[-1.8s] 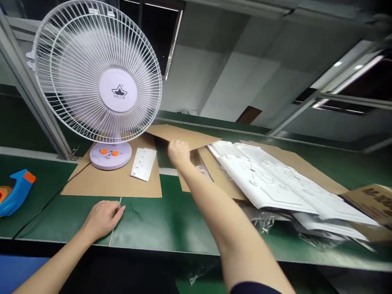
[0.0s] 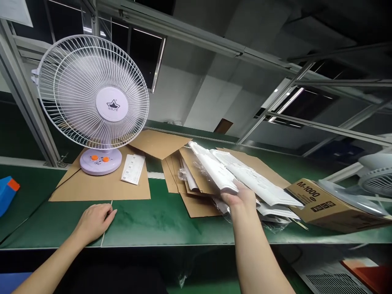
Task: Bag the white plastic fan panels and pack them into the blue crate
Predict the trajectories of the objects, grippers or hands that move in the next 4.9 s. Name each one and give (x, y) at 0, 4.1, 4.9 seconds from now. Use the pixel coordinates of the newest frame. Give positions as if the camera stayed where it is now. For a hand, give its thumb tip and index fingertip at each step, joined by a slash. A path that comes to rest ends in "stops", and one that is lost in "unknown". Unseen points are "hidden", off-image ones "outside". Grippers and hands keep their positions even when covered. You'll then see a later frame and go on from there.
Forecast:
white plastic vented fan panel: (213, 169) hidden (112, 246)
clear plastic bag: hidden (75, 185) (60, 202)
left hand: (115, 210)/(106, 218) (40, 189)/(40, 190) (36, 207)/(33, 201)

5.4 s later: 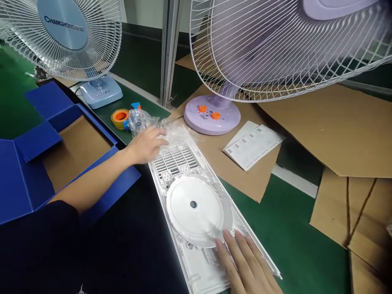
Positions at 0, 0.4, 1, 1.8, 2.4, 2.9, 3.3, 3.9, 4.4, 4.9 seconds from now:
clear plastic bag: (156, 131) (159, 137) (162, 141) (161, 141) (165, 141) (169, 141) (173, 141) (175, 138) (166, 149) (162, 149)
left hand: (158, 146)/(167, 145) (186, 175)/(180, 176) (188, 172)/(185, 174) (190, 171)/(186, 173) (192, 173)/(192, 175) unknown
right hand: (222, 268)/(218, 241) (214, 279)/(219, 242) (231, 256)/(219, 241) (228, 250)/(220, 239) (229, 250)/(221, 240) (226, 249)/(220, 244) (227, 249)/(220, 240) (230, 252)/(221, 239) (230, 251)/(222, 241) (234, 255)/(220, 240)

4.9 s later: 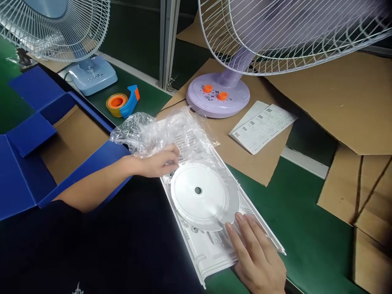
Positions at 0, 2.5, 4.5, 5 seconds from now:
white plastic vented fan panel: (202, 194) (316, 243) hidden hidden
clear plastic bag: (164, 136) (165, 171) (179, 121) (183, 120)
left hand: (176, 167)/(175, 170) (157, 178)/(172, 154) (184, 124)/(176, 130) (218, 102)/(211, 113)
right hand: (241, 237)/(229, 225) outside unknown

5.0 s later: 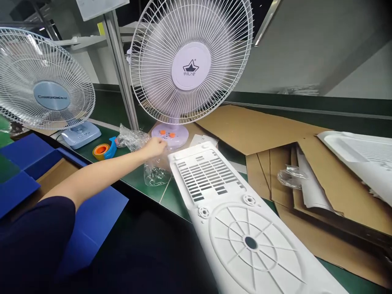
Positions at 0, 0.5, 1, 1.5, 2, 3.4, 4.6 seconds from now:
white plastic vented fan panel: hidden hidden (197, 218) (197, 211) (189, 204) (170, 187) (159, 182)
clear plastic bag: (150, 155) (151, 151) (153, 161) (169, 168) (174, 182) (171, 201) (163, 188)
left hand: (166, 142)/(165, 149) (187, 150)/(185, 152) (189, 174)/(185, 170) (198, 187)/(196, 183) (215, 247)/(221, 229) outside (145, 216)/(160, 188)

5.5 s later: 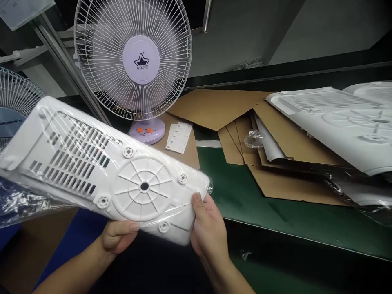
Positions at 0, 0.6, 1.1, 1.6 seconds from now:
white plastic vented fan panel: (126, 178) (138, 177) (105, 186) (74, 211)
clear plastic bag: (119, 180) (132, 179) (99, 189) (70, 215)
left hand: (136, 223)/(147, 188) (140, 229)/(154, 196) (114, 230)/(124, 198) (66, 246)/(74, 223)

